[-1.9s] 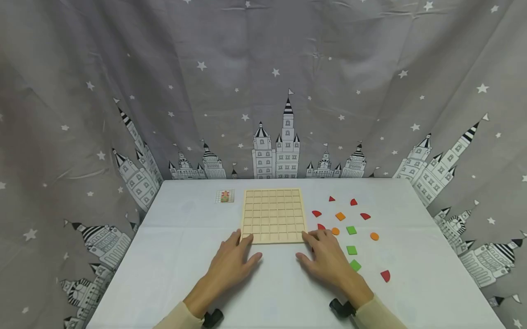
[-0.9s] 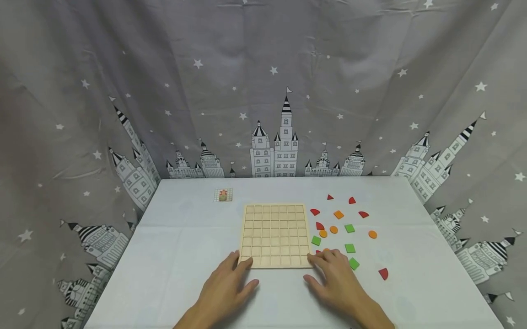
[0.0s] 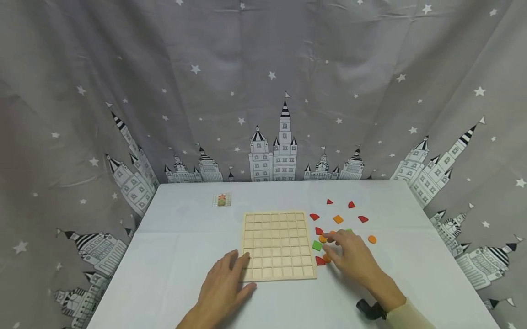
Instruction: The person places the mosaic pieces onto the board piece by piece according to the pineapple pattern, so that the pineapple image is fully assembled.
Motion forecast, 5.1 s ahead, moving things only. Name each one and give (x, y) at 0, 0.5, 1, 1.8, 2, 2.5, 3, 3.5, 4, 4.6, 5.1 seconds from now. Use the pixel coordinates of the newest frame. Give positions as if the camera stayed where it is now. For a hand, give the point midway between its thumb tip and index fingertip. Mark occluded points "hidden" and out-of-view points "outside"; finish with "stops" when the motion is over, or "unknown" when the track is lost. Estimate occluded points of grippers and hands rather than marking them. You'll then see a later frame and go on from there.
red triangle piece: (329, 201) (329, 201) (329, 200) (326, 203) (321, 204) (305, 214) (282, 221) (274, 223) stops
right hand: (313, 242) (321, 206) (319, 201) (314, 205) (311, 204) (295, 211) (273, 218) (263, 220) (263, 225) (268, 227) (281, 221)

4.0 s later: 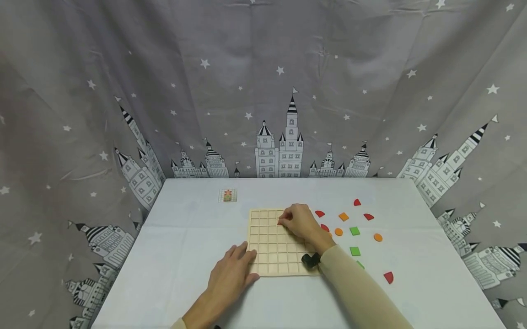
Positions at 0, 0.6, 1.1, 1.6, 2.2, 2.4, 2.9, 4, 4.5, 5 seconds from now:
orange square piece: (343, 217) (343, 217) (343, 217) (343, 217) (343, 217) (343, 217) (344, 216) (312, 218) (295, 224) (284, 229)
right hand: (269, 221) (273, 223) (287, 218) (307, 212) (330, 213) (332, 216) (331, 217) (300, 219) (283, 226) (274, 231)

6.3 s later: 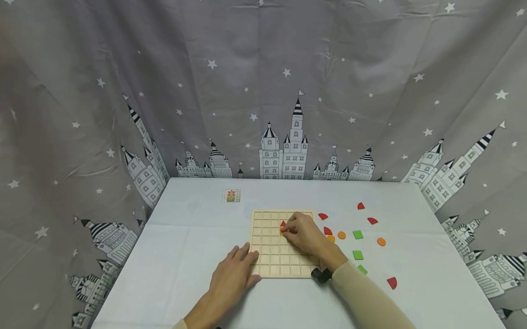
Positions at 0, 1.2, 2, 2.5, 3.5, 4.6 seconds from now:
red quarter-circle piece: (323, 217) hidden (322, 215) (322, 216) (312, 219) (296, 231)
right hand: (272, 233) (299, 217) (308, 217) (308, 218) (298, 223) (284, 233)

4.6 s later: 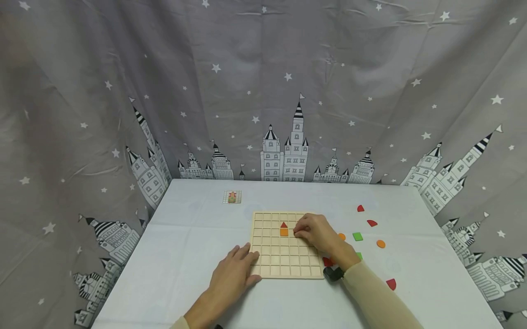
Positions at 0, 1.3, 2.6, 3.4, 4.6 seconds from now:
right hand: (285, 234) (283, 231) (343, 209) (347, 210) (338, 209)

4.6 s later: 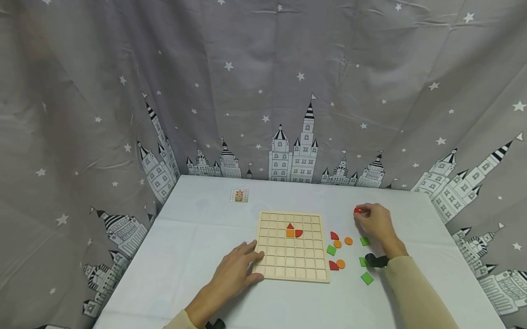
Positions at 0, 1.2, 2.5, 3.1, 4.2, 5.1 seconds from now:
red quarter-circle piece: (359, 211) (319, 215) (283, 233) stops
right hand: (346, 212) (306, 216) (272, 235) (270, 232) (283, 229) (321, 240)

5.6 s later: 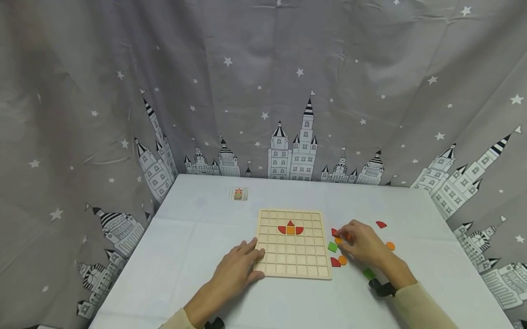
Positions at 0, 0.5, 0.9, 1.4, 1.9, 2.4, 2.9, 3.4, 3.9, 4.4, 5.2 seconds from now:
orange circle piece: (338, 241) (339, 241) (338, 240) (334, 238) (322, 239) (306, 240) (298, 242) (293, 241) stops
right hand: (326, 242) (326, 243) (326, 241) (320, 238) (309, 239) (296, 241) (286, 242) (281, 241) (280, 240) (284, 240) (313, 232)

